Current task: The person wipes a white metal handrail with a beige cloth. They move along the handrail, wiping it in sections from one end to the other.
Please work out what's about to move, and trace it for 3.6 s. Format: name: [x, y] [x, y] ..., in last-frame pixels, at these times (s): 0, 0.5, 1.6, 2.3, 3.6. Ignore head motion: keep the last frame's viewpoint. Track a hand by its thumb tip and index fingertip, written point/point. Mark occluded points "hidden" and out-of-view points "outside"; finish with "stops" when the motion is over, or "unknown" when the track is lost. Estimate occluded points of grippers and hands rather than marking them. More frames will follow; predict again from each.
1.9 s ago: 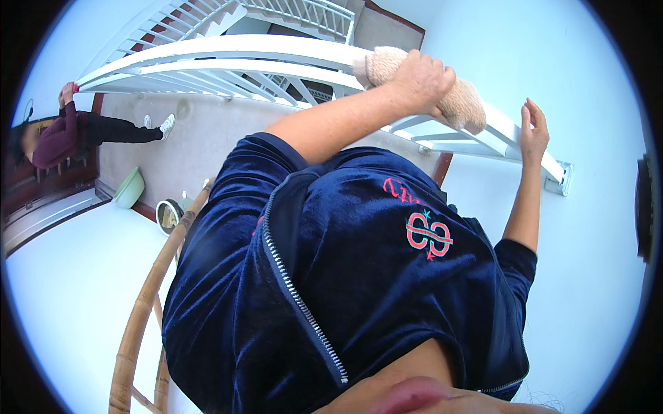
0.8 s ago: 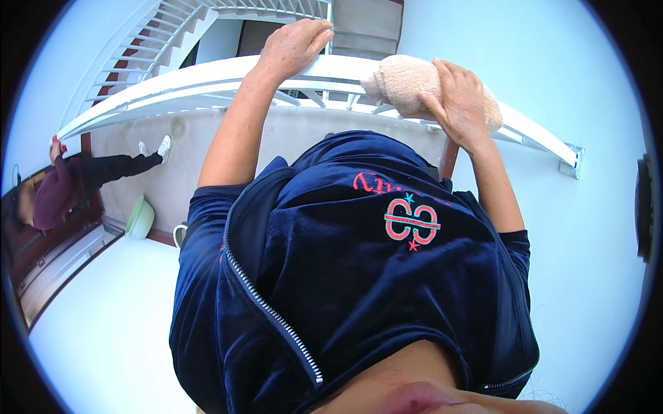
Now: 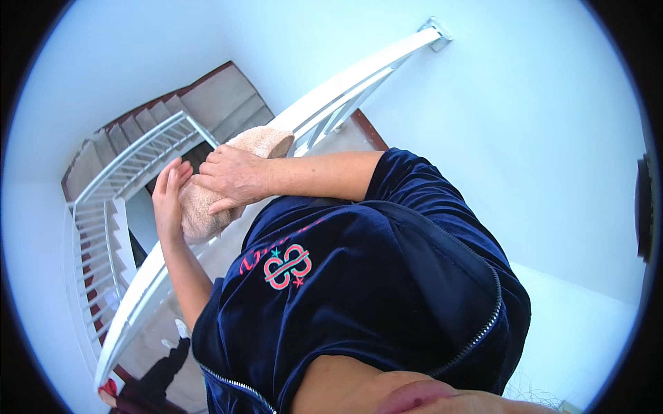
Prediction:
beige cloth: [232, 178] [370, 69] [406, 50] [296, 118] [418, 45]
left hand: [178, 167]/[181, 157] [210, 175]/[200, 167] [211, 177]/[204, 171] [237, 128]/[231, 118] [264, 166]/[264, 122]
right hand: [215, 208]/[207, 179] [382, 49]/[377, 42] [396, 38]/[389, 34] [255, 136]/[259, 126] [424, 35]/[435, 44]

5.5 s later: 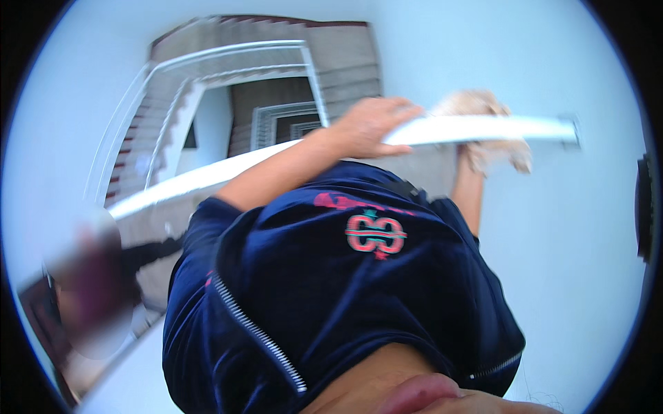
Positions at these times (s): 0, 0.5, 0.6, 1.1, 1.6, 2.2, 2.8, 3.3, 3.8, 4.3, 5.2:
beige cloth: [480, 122] [459, 140] [454, 147] [364, 164] [344, 169] [450, 162] [502, 129] [519, 125] [504, 127] [444, 122] [427, 130]
left hand: [405, 150]/[418, 110] [374, 120]/[381, 103] [364, 122]/[373, 105] [351, 122]/[357, 102] [350, 148]/[357, 111] [346, 152]/[360, 112] [342, 161]/[354, 124] [347, 171]/[366, 132] [354, 170]/[369, 134] [366, 169]/[368, 117] [359, 157]/[363, 128]
right hand: [521, 131]/[516, 133] [488, 118]/[475, 122] [481, 122]/[470, 124] [340, 152]/[343, 129] [349, 152]/[340, 140] [436, 156]/[454, 152] [493, 108]/[517, 113] [516, 115]/[530, 114] [498, 119]/[508, 118] [440, 118]/[447, 115] [408, 152]/[443, 115]

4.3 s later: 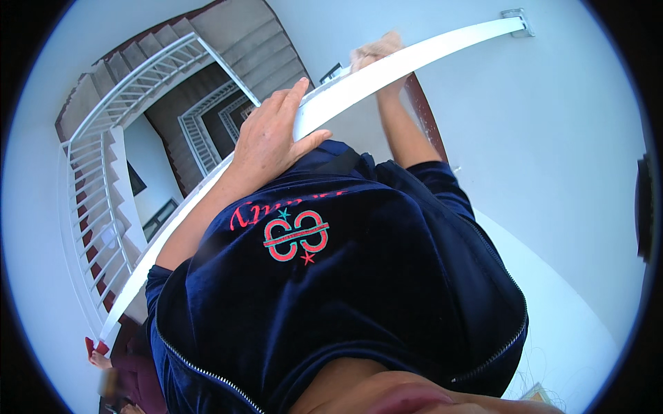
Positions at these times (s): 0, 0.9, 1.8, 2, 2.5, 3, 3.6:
beige cloth: [376, 52] [367, 69] [468, 32] [499, 26] [480, 27] [319, 102] [300, 116]
left hand: [323, 135]/[302, 83] [310, 126]/[301, 96] [298, 136]/[288, 106] [302, 142]/[290, 111] [301, 127]/[293, 102] [280, 103]/[273, 75] [246, 103]/[247, 82]
right hand: [370, 50]/[376, 44] [356, 98]/[378, 49] [477, 31]/[483, 23] [505, 18]/[506, 17] [484, 14]/[488, 19] [288, 129]/[306, 103] [284, 126]/[300, 90]

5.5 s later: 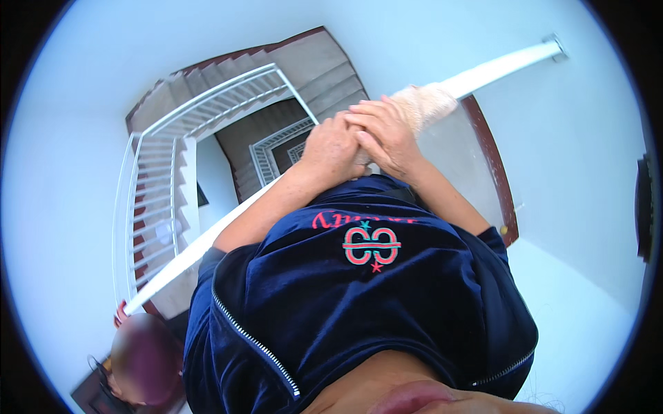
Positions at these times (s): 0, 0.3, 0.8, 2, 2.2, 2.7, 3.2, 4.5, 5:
beige cloth: [404, 116] [369, 131] [378, 126] [495, 69] [487, 67] [496, 64] [542, 52] [506, 97] [535, 66]
left hand: [363, 161]/[363, 124] [335, 179]/[334, 138] [332, 169]/[335, 118] [471, 89]/[468, 41] [467, 89]/[447, 33] [431, 108]/[431, 72] [438, 116]/[439, 78] [422, 113]/[423, 80] [421, 116]/[416, 84]
right hand: [362, 135]/[353, 115] [324, 161]/[318, 138] [357, 144]/[350, 132] [477, 88]/[490, 61] [480, 95]/[485, 52] [474, 88]/[464, 57] [540, 71]/[525, 40] [508, 99]/[518, 96] [558, 76]/[543, 60]

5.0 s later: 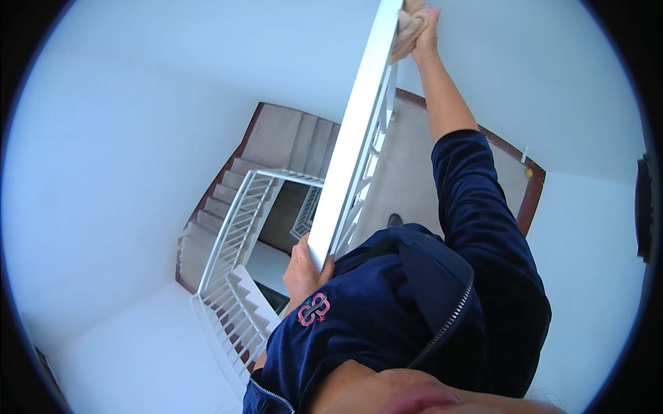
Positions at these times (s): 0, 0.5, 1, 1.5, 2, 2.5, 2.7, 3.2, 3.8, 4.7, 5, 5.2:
beige cloth: [409, 28] [404, 41] [402, 73] [395, 59] [348, 202] [378, 85] [388, 86] [397, 51] [376, 63] [362, 95] [327, 218] [332, 269]
left hand: [330, 259]/[308, 237] [328, 265]/[304, 245] [328, 264]/[305, 242] [329, 261]/[306, 239] [324, 254]/[302, 232] [324, 254]/[302, 232] [323, 254]/[301, 233] [322, 257]/[300, 235] [321, 251]/[297, 227] [320, 240]/[291, 215] [304, 236]/[283, 210] [294, 233]/[280, 207]
right hand: [437, 12]/[411, 7] [422, 11]/[403, 12] [413, 71]/[402, 65] [366, 60]/[365, 52] [314, 233]/[310, 211] [372, 84]/[373, 67] [403, 83]/[398, 77] [405, 37]/[387, 34] [392, 47]/[358, 43] [373, 84]/[337, 82] [339, 190]/[303, 189] [321, 234]/[300, 249]

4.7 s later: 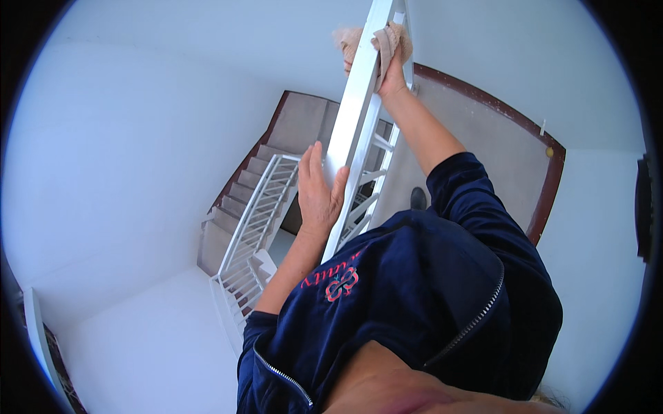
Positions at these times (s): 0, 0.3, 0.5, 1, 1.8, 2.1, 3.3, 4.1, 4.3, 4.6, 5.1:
beige cloth: [382, 48] [352, 157] [356, 213] [409, 162] [412, 144] [412, 169] [412, 169] [414, 146] [393, 172] [402, 197] [384, 167]
left hand: [345, 168]/[316, 145] [329, 161]/[310, 138] [320, 157]/[306, 135] [326, 146]/[329, 135] [412, 215]/[356, 139] [402, 229]/[368, 185] [381, 199]/[366, 182] [410, 230]/[407, 180] [405, 233]/[401, 172] [398, 238]/[409, 172] [413, 190]/[398, 148]
right hand: [391, 36]/[360, 39] [364, 128]/[329, 128] [346, 174]/[325, 190] [411, 151]/[393, 123] [394, 168]/[395, 123] [403, 207]/[389, 135] [472, 93]/[453, 81] [369, 78]/[341, 51] [321, 133]/[288, 81] [349, 86]/[345, 60] [413, 143]/[394, 120]

